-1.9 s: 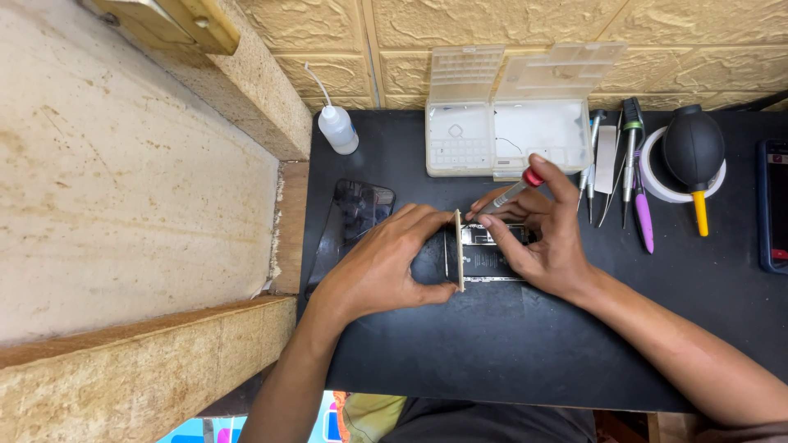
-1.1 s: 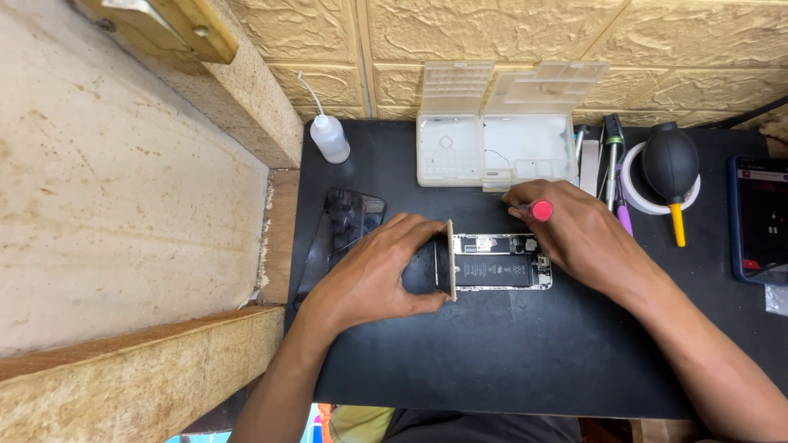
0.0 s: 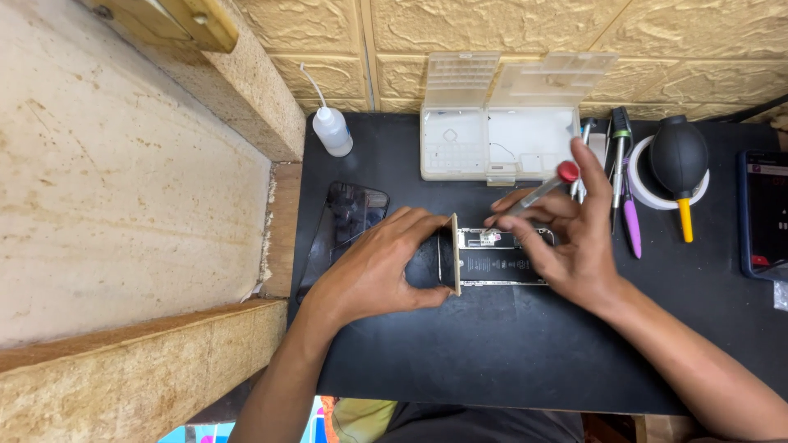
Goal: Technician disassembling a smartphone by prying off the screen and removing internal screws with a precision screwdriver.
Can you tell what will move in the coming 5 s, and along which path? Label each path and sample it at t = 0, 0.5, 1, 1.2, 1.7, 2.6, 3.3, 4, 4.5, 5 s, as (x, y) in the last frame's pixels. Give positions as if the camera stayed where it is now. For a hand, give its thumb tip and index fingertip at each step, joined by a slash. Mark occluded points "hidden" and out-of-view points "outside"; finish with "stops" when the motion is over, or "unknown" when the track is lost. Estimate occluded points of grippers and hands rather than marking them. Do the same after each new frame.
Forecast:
red-capped precision screwdriver: (537, 194) (485, 235) (478, 239) (475, 239) (483, 232) (483, 231) (559, 174) (524, 208) (542, 196) (539, 205)
right hand: (508, 226)/(578, 146) (474, 249)/(502, 204) (461, 251)/(482, 215) (461, 252)/(477, 216) (480, 244)/(484, 209) (465, 251)/(495, 202) (525, 208)/(535, 170) (516, 210)/(506, 198) (523, 206)/(522, 193) (516, 209)/(514, 197)

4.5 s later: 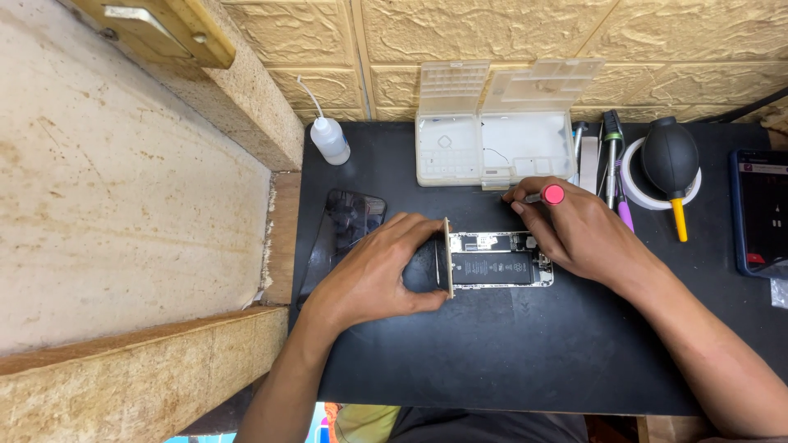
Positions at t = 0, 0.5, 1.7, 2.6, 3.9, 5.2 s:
red-capped precision screwdriver: (536, 197) (533, 206) (548, 195) (548, 193) (584, 185) (584, 185)
right hand: (518, 207)/(517, 195) (511, 210)/(509, 199) (521, 203)/(529, 189) (521, 204)/(527, 190) (591, 209)/(613, 180) (451, 262)/(456, 258)

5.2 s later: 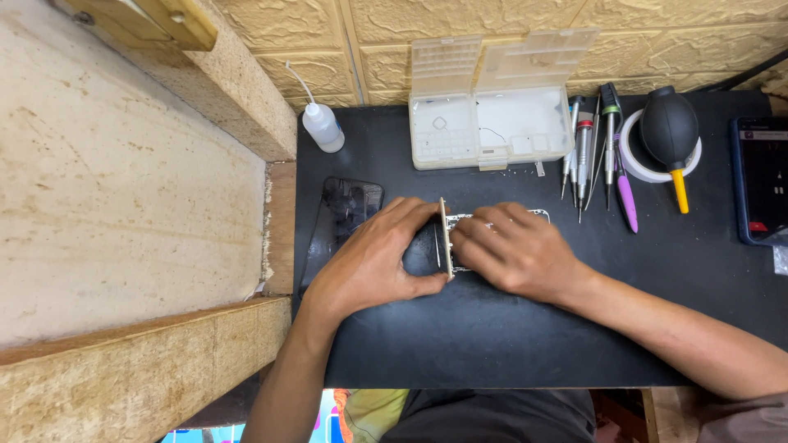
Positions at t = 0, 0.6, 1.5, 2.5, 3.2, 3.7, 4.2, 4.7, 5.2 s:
small dark pry tool: hidden hidden hidden (457, 229) (463, 221) (470, 228) (463, 226) (477, 220) (463, 230)
right hand: (453, 243)/(458, 239) (515, 188)/(505, 183) (525, 218)/(514, 195) (465, 233)/(463, 228) (466, 230)/(466, 225) (472, 239)/(470, 228) (466, 233)/(466, 228) (477, 234)/(475, 219) (464, 236)/(459, 230)

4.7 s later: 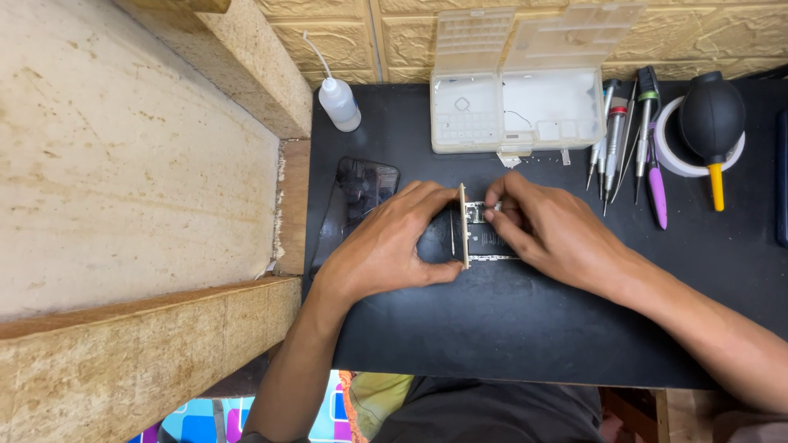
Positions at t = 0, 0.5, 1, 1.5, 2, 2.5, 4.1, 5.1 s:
white phone screen assembly: (464, 226) (454, 228) (455, 228) (454, 227) (455, 227) (448, 231) stops
small dark pry tool: (495, 208) (481, 217) (475, 215) (482, 216) (489, 217) (496, 218) (473, 215) (472, 213)
right hand: (495, 222)/(493, 207) (481, 224)/(476, 218) (477, 227)/(479, 220) (480, 220)/(483, 218) (481, 221)/(480, 217) (493, 230)/(495, 224) (475, 221)/(479, 216) (478, 219)/(477, 215)

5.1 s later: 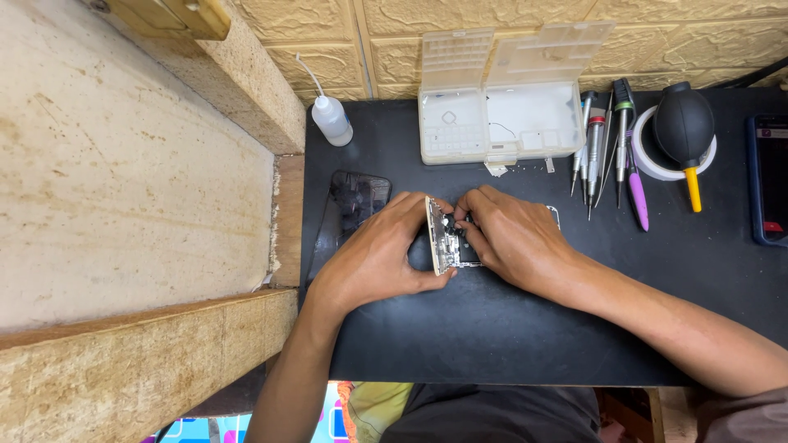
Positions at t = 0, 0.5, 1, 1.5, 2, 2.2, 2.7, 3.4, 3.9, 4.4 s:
white phone screen assembly: (438, 236) (439, 235) (437, 230) (475, 231) (529, 133) (518, 126) (500, 120) stops
small dark pry tool: (462, 221) (474, 212) (530, 164) hidden hidden hidden hidden hidden hidden hidden
left hand: (448, 279)/(454, 214) (447, 279)/(451, 214) (456, 269)/(455, 221) (464, 285)/(496, 237) (431, 236)/(485, 216) (451, 241)/(487, 223) (480, 267)/(479, 231) (466, 274)/(467, 210) stops
right hand: (469, 227)/(467, 223) (480, 226)/(475, 210) (532, 175)/(527, 164) (517, 185)/(495, 151) (589, 135)/(586, 144) (572, 134)/(570, 146) (547, 138)/(561, 101) (537, 239)/(531, 223) (528, 232)/(526, 224) (528, 229)/(529, 221)

